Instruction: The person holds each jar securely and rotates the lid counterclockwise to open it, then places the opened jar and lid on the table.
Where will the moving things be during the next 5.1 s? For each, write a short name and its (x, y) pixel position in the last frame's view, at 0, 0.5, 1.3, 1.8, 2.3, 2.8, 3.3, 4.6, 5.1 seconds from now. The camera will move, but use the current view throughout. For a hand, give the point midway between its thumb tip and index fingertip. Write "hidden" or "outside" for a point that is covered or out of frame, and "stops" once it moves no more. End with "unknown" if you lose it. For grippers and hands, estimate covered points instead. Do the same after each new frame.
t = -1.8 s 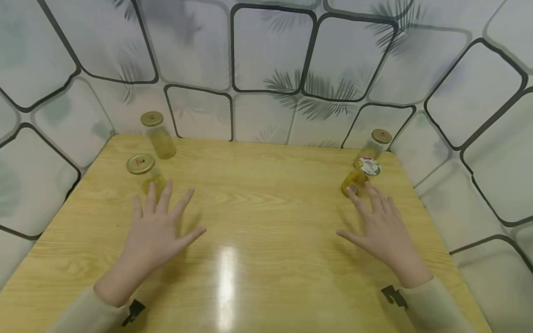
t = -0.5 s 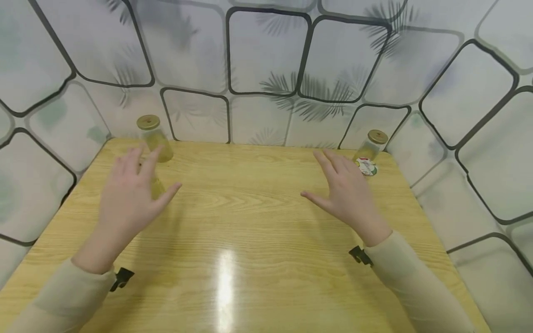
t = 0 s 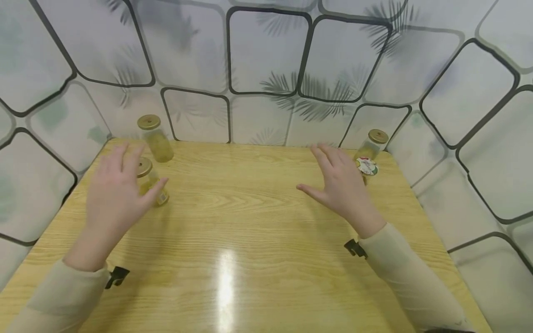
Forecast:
glass jar of yellow fruit (gold-lid jar): (150, 182) (150, 182) (150, 182) (150, 184) (151, 183) (153, 183) (172, 176) (241, 171) (256, 173)
gold metal lid: (141, 166) (141, 166) (141, 166) (139, 167) (139, 167) (142, 167) (166, 159) (241, 153) (259, 155)
left hand: (156, 162) (139, 153) (148, 167) (157, 178) (162, 181) (164, 182) (180, 177) (246, 173) (263, 176)
right hand: (304, 167) (287, 158) (273, 164) (269, 167) (268, 171) (269, 171) (272, 169) (271, 139) (261, 141)

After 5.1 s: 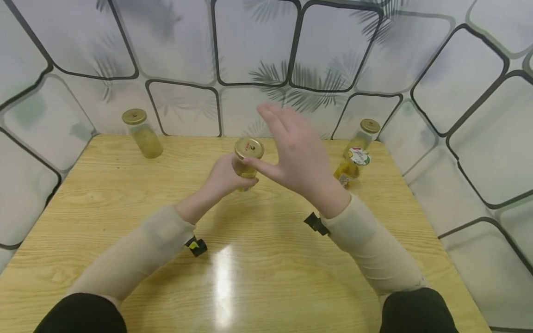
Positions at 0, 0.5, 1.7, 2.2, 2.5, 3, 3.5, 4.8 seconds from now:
glass jar of yellow fruit (gold-lid jar): (247, 167) (255, 175) (260, 175) (259, 177) (260, 177) stops
gold metal lid: (249, 149) (257, 156) (262, 157) (262, 159) (262, 160) (265, 163) (267, 164) (269, 155)
left hand: (255, 170) (264, 179) (266, 177) (267, 180) stops
right hand: (251, 134) (240, 150) (251, 157) (252, 160) (252, 162) (255, 166) (260, 165) (270, 154)

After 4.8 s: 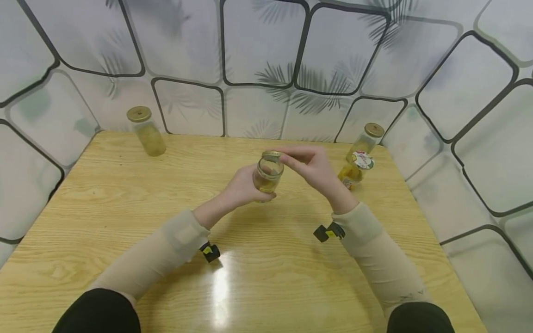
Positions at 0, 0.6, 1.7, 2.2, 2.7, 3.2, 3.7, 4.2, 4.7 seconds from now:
glass jar of yellow fruit (gold-lid jar): (267, 177) (265, 176) (265, 176) (266, 176) (269, 175) (276, 168) (301, 142) (315, 144) (314, 157)
gold metal lid: (274, 155) (294, 158) (312, 198) (312, 205) stops
left hand: (274, 183) (273, 184) (273, 185) (273, 184) (276, 184) (283, 175) (306, 150) (319, 152) (317, 164)
right hand: (275, 155) (296, 152) (310, 188) (311, 196) stops

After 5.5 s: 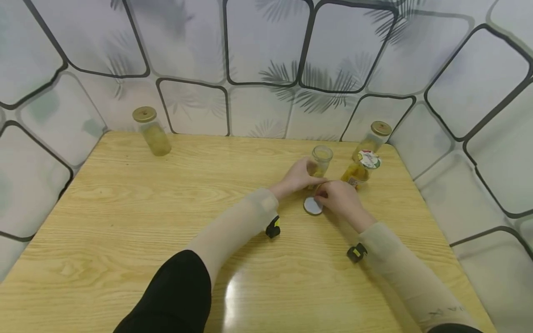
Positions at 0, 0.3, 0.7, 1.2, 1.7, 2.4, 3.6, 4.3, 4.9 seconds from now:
right hand: (315, 198) (315, 197) (315, 198) (315, 198) (315, 198) (318, 194) (371, 137) (382, 141) (369, 150)

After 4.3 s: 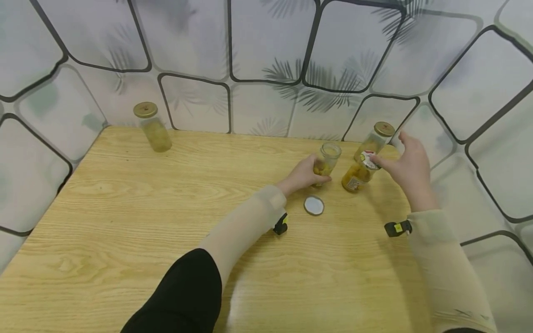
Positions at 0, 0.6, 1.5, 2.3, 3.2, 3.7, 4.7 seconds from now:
right hand: (386, 143) (371, 151) (359, 160) (351, 161) stops

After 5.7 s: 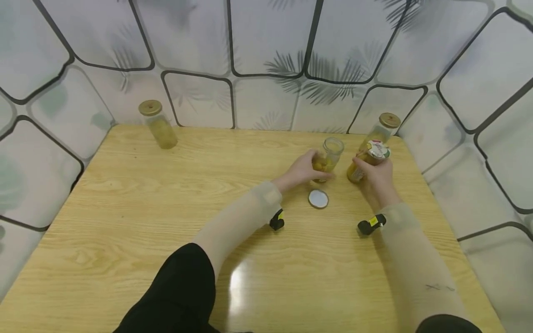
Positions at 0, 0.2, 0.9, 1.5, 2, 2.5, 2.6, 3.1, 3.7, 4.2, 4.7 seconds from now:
jar with colorful patterned white lid: (368, 162) (374, 153) (394, 114) (377, 105) (359, 111) (333, 130) (330, 134) (309, 155) (301, 165) (300, 168) (297, 170)
left hand: (327, 164) (326, 167) (325, 166) (321, 168) (317, 165) (312, 165) (311, 165) (293, 159) (263, 128) (257, 100) (288, 116)
right hand: (359, 151) (367, 143) (377, 106) (358, 95) (339, 104) (315, 127) (311, 131) (292, 153) (284, 164) (284, 166) (280, 169)

